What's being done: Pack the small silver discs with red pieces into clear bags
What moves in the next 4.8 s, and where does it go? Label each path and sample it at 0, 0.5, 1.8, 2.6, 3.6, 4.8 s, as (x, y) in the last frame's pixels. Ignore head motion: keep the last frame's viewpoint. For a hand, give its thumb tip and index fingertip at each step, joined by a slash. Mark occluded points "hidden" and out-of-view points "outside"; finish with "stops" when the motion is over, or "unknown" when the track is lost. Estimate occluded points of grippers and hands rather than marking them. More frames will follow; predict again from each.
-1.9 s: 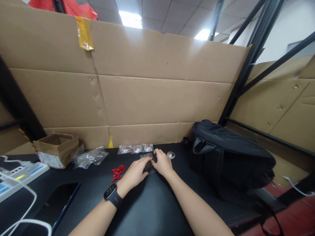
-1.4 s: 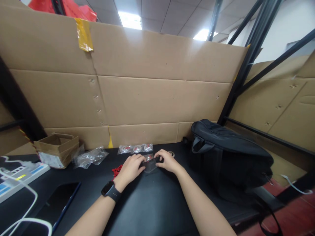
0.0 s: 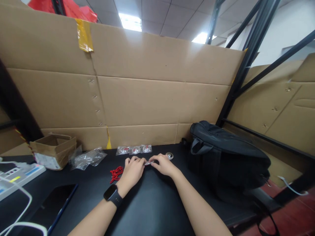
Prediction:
clear bag with silver discs: (148, 163) (151, 160) (155, 147) stops
silver disc: hidden hidden (168, 155) (149, 157) (148, 157) (150, 170)
small red piece: hidden hidden (119, 162) (144, 159) (146, 158) (150, 167)
left hand: (144, 165)/(147, 164) (143, 163)/(145, 158) (123, 158)/(122, 160) (145, 158)/(146, 155) (146, 158)/(147, 158) (151, 171)/(151, 169)
right hand: (152, 164)/(149, 162) (155, 164)/(153, 158) (169, 158)/(166, 153) (149, 163)/(150, 153) (147, 166)/(151, 154) (153, 166)/(152, 167)

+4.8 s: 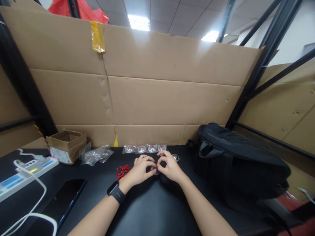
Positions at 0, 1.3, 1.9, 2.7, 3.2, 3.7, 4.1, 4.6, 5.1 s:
silver disc: (176, 157) (174, 157) (156, 155) (155, 156) (155, 157) (153, 159) (157, 165) (159, 165) (161, 164)
small red piece: hidden (117, 170) (153, 157) (154, 158) (153, 158) (155, 160) (157, 163) (160, 163) (163, 163)
left hand: (157, 171)/(157, 170) (115, 169)/(115, 168) (151, 157)/(153, 156) (153, 158)/(154, 158) (152, 157)/(154, 158) (151, 156)/(152, 152) (155, 164)/(157, 163) (135, 155)/(135, 149) (104, 153)/(104, 154)
right hand: (159, 166)/(158, 168) (176, 160)/(174, 156) (157, 161)/(158, 151) (156, 164)/(158, 152) (156, 162)/(156, 157) (157, 160)/(156, 161) (159, 160)/(157, 161) (163, 159)/(161, 161) (166, 160)/(165, 162)

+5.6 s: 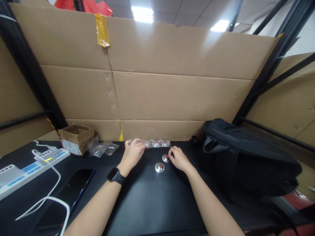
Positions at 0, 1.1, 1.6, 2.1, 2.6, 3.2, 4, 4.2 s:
silver disc: (159, 168) (159, 164) (154, 152) (153, 153) (156, 152) (157, 152) (161, 161) (161, 161)
silver disc: (165, 158) (164, 157) (163, 151) (161, 152) (159, 151) (159, 152) (166, 158) (166, 159)
small clear plastic bag: (144, 144) (146, 147) (147, 145) (147, 144) (145, 146) (148, 145) (158, 154) (157, 154)
small red piece: (167, 157) (165, 157) (164, 151) (163, 152) (161, 151) (161, 152) hidden hidden
left hand: (144, 148)/(148, 148) (157, 160)/(158, 160) (152, 151)/(153, 152) (154, 148)/(154, 150) (159, 150)/(159, 153) (155, 151)/(155, 151) (157, 171)/(165, 166) (156, 172)/(165, 166)
right hand: (170, 155)/(169, 156) (167, 156)/(166, 157) (167, 150)/(166, 153) (165, 152)/(164, 153) (162, 151)/(162, 152) (158, 158)/(158, 146) (167, 164)/(166, 159) (166, 163)/(165, 160)

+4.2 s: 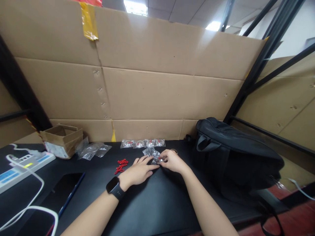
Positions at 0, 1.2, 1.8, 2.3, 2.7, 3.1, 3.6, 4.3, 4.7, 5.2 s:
silver disc: (160, 159) (156, 160) (158, 162) (159, 163) (161, 165) (159, 163) (158, 158) hidden hidden hidden
left hand: (151, 172)/(159, 166) (150, 173)/(159, 167) (150, 173)/(158, 168) (150, 174)/(159, 169) (150, 174)/(160, 170) (150, 175)/(160, 171) (150, 176)/(161, 170) (147, 165)/(157, 162) (150, 159)/(150, 161) (147, 157)/(146, 160)
right hand: (161, 163)/(159, 160) (158, 162)/(155, 161) (162, 166)/(154, 162) (159, 167)/(156, 162) (164, 170)/(159, 166) (160, 167)/(158, 162) (159, 162)/(160, 157) (159, 157)/(158, 150) (159, 158)/(159, 158) (158, 155)/(159, 156)

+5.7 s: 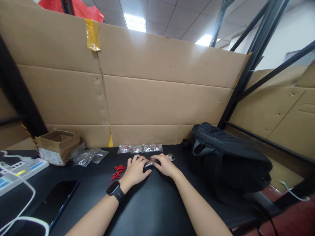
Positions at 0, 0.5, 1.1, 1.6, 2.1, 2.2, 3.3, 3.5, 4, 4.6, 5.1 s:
small clear plastic bag: (150, 163) (155, 153) (166, 147) stops
silver disc: (171, 157) (171, 157) (171, 157) (170, 157) (166, 153) (163, 154) (151, 157) (150, 157) (149, 158) (154, 163) (156, 168)
small red piece: hidden hidden hidden (120, 168) (125, 166) (126, 166) (150, 159) (149, 158) (149, 158) (155, 162) (157, 168)
left hand: (151, 168)/(150, 163) (145, 160)/(145, 163) (116, 163)/(118, 164) (119, 166)/(119, 167) (123, 166)/(125, 167) (125, 165)/(125, 167) (148, 158)/(149, 158) (148, 158)/(149, 158) (147, 157)/(148, 157) (124, 154)/(124, 156) (125, 158)/(125, 158)
right hand: (154, 164)/(150, 158) (159, 156)/(158, 149) (172, 147)/(172, 143) (171, 160)/(168, 155) (167, 156)/(165, 150) (163, 157)/(161, 151) (151, 165)/(152, 151) (151, 165)/(152, 152) (152, 157)/(151, 157) (157, 160)/(155, 162) (169, 161)/(167, 154)

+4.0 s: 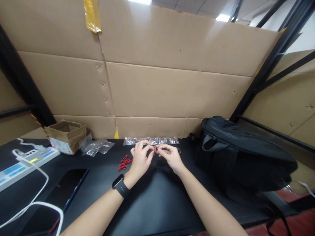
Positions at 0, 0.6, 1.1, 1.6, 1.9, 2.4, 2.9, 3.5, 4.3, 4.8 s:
silver disc: (156, 151) (160, 156) (162, 162) (162, 162) (162, 162) (162, 162) (162, 162) (162, 162) (156, 163) (152, 164)
silver disc: hidden hidden (176, 151) (177, 151) (167, 147) (159, 148) (157, 150) (157, 150) (153, 161) (156, 162)
small red piece: (155, 151) (161, 155) (164, 161) (164, 161) (164, 161) (164, 161) hidden hidden hidden hidden
small red piece: hidden hidden (132, 151) (146, 153) (147, 151) (156, 151) (156, 152) (155, 151) (155, 160) (155, 161)
left hand: (153, 150)/(154, 151) (130, 146)/(130, 148) (131, 150)/(131, 150) (148, 152)/(145, 152) (147, 151)/(144, 151) (155, 151)/(156, 151) (155, 152)/(156, 153) (155, 151)/(156, 152) (148, 150)/(149, 149) (156, 165)/(154, 164)
right hand: (159, 151)/(158, 150) (163, 153)/(161, 155) (175, 155)/(173, 148) (178, 154)/(175, 151) (167, 152)/(167, 147) (161, 154)/(163, 146) (159, 158)/(162, 148) (157, 156)/(162, 149) (157, 160)/(155, 162) (157, 159)/(155, 161)

